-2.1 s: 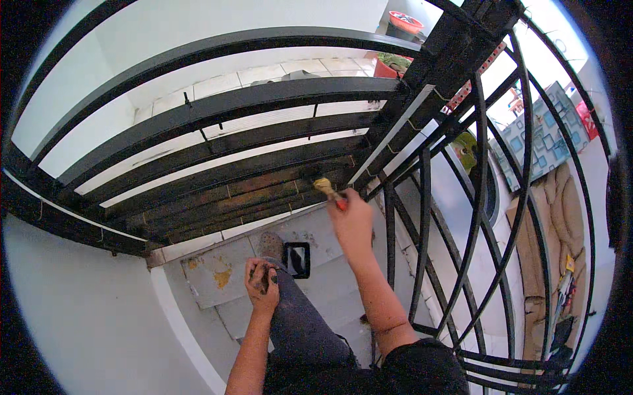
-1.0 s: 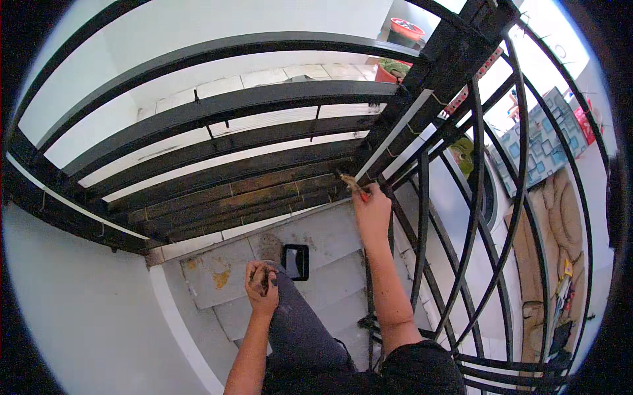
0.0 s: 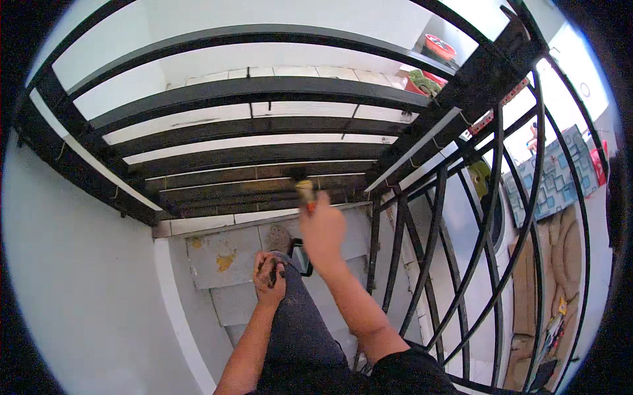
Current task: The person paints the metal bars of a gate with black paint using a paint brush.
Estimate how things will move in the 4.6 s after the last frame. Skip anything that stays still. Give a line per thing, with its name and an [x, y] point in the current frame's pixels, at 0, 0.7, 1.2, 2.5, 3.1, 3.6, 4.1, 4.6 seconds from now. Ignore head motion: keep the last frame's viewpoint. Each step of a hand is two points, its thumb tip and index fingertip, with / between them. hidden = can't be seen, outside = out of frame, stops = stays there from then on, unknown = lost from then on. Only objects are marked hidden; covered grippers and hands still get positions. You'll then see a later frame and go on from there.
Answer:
paint brush with red and wood handle: [307, 192] [333, 185] [314, 183] [243, 196] [227, 196] [286, 188] [261, 189] [264, 190]
left hand: [278, 261]/[277, 263] [241, 255]/[238, 256] [228, 257]/[225, 261] [235, 258]/[232, 260] [231, 258]/[228, 259] [225, 256]/[221, 257] [235, 251]/[234, 253] [260, 253]/[258, 249]
right hand: [305, 206]/[319, 202] [328, 195]/[341, 195] [313, 193]/[325, 194] [247, 208]/[263, 208] [224, 210]/[240, 206] [283, 200]/[298, 201] [264, 204]/[279, 201] [267, 205]/[281, 203]

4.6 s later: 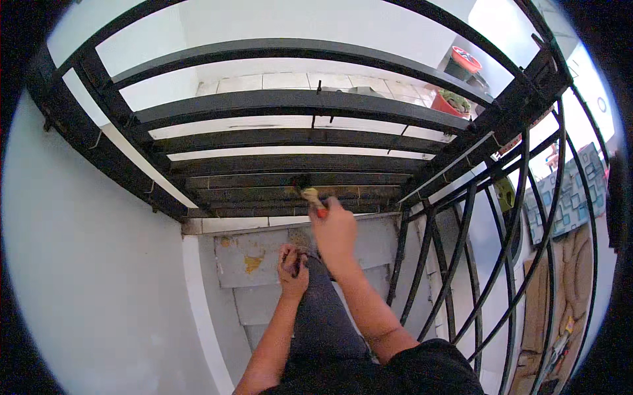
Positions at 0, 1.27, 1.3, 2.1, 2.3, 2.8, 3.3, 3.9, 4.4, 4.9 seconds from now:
paint brush with red and wood handle: [313, 197] [279, 201] [272, 200] [219, 194] [211, 196] [220, 191] [215, 195] [265, 202] [220, 199] [328, 200]
left hand: [299, 257]/[297, 253] [274, 261]/[274, 258] [269, 262]/[267, 259] [207, 295]/[211, 289] [223, 303]/[228, 299] [230, 309]/[234, 305] [242, 313]/[245, 310] [245, 316]/[248, 313] [243, 308]/[246, 305] [248, 312]/[252, 311]
right hand: [314, 212]/[328, 210] [279, 215]/[294, 210] [272, 215]/[287, 209] [229, 204]/[239, 192] [220, 205]/[229, 194] [222, 198]/[238, 194] [212, 207]/[224, 201] [266, 222]/[278, 211] [240, 216]/[235, 205] [341, 224]/[342, 212]

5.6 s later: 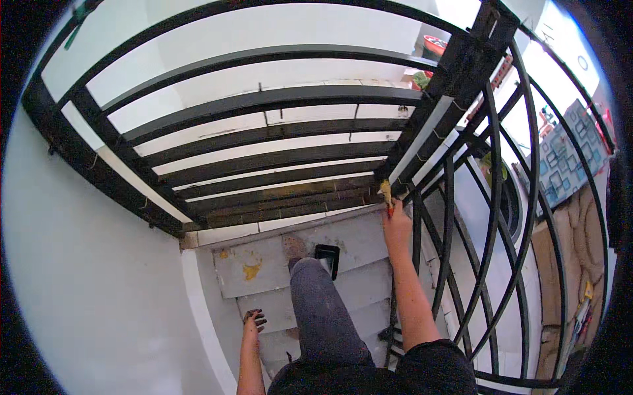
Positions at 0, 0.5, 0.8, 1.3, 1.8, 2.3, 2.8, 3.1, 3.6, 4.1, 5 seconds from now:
paint brush with red and wood handle: [387, 192] [374, 196] [374, 193] [380, 189] [360, 193] [363, 191] [348, 194] [346, 198] [340, 199] [327, 198] [364, 193]
left hand: [256, 311]/[260, 310] [258, 296]/[262, 295] [256, 290]/[259, 289] [285, 250]/[280, 243] [302, 246]/[289, 234] [301, 243]/[290, 232] [301, 241]/[292, 230] [301, 241]/[290, 229] [301, 241]/[289, 231] [302, 238]/[295, 229] [306, 240]/[295, 226]
right hand: [383, 210]/[391, 203] [375, 204]/[382, 205] [376, 198]/[385, 200] [377, 190]/[386, 195] [367, 193]/[376, 196] [360, 193]/[369, 199] [345, 199]/[355, 200] [342, 202]/[353, 203] [339, 205]/[349, 206] [326, 203]/[336, 205] [373, 194]/[382, 199]

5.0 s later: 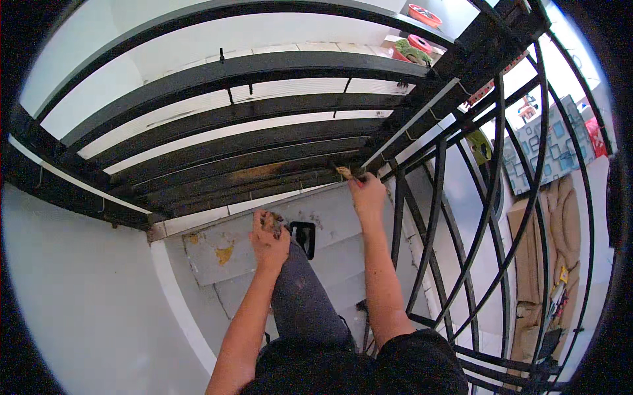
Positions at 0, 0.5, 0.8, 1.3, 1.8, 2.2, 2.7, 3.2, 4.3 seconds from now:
paint brush with red and wood handle: [346, 174] [364, 170] [348, 170] [260, 196] [275, 189] [289, 184] [273, 187] [261, 190] [224, 198]
left hand: [282, 227]/[269, 212] [279, 226]/[269, 213] [279, 225]/[268, 216] [271, 228]/[255, 215] [256, 233]/[244, 226] [256, 234]/[240, 223] [254, 233]/[241, 225] [254, 232]/[239, 224] [256, 234]/[240, 229]
right hand: [357, 176]/[366, 181] [363, 172]/[373, 174] [351, 172]/[363, 170] [265, 204]/[276, 200] [271, 193]/[284, 196] [281, 191]/[294, 193] [272, 195]/[285, 195] [257, 198]/[271, 197] [227, 204]/[239, 200]

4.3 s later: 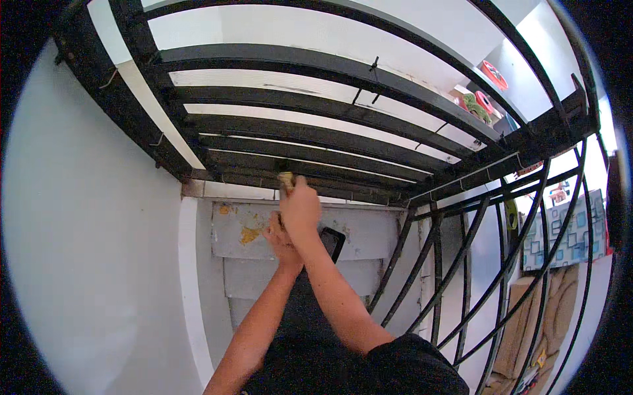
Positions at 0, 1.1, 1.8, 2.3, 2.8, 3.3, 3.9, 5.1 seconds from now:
paint brush with red and wood handle: [287, 181] [262, 175] [224, 172] [220, 168] [229, 170] [254, 170] [355, 192] [410, 205]
left hand: [304, 225]/[290, 215] [221, 306]/[217, 302] [231, 303]/[229, 303] [232, 306]/[229, 304] [235, 304]/[233, 304] [237, 303]/[235, 303] [236, 302]/[234, 300] [247, 275]/[245, 275]
right hand: [288, 188]/[300, 188] [266, 180]/[279, 175] [228, 175]/[243, 175] [223, 175]/[233, 166] [232, 176]/[237, 161] [262, 183]/[266, 168] [357, 206]/[367, 197] [409, 209]/[415, 216]

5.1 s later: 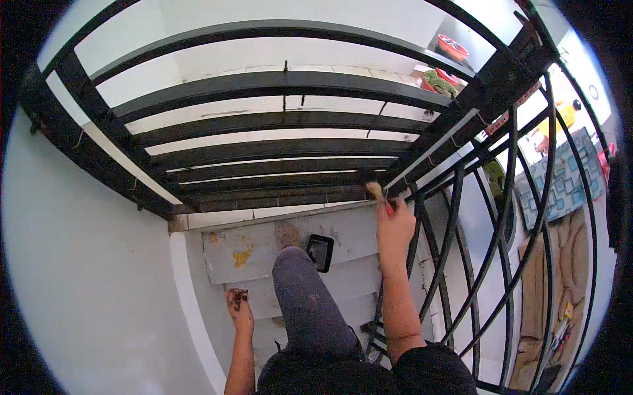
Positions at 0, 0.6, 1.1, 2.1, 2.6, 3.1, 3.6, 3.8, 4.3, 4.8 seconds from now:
paint brush with red and wood handle: [378, 194] [276, 187] [219, 211] [369, 268] [340, 272] [319, 262] [317, 264] [323, 262] [318, 264] [324, 263]
left hand: [243, 294]/[242, 294] [244, 296]/[238, 293] [226, 319]/[222, 321] [217, 311]/[213, 311] [217, 308]/[212, 308] [232, 294]/[229, 293] [252, 294]/[249, 292] [255, 294]/[252, 294] [280, 270]/[282, 267] [311, 252]/[308, 252]
right hand: [377, 197]/[387, 204] [278, 197]/[293, 197] [229, 211]/[242, 204] [380, 276]/[364, 279] [341, 276]/[346, 281] [318, 267]/[323, 262] [318, 268]/[322, 265] [323, 264]/[326, 262] [327, 264]/[326, 272] [334, 263]/[333, 271]

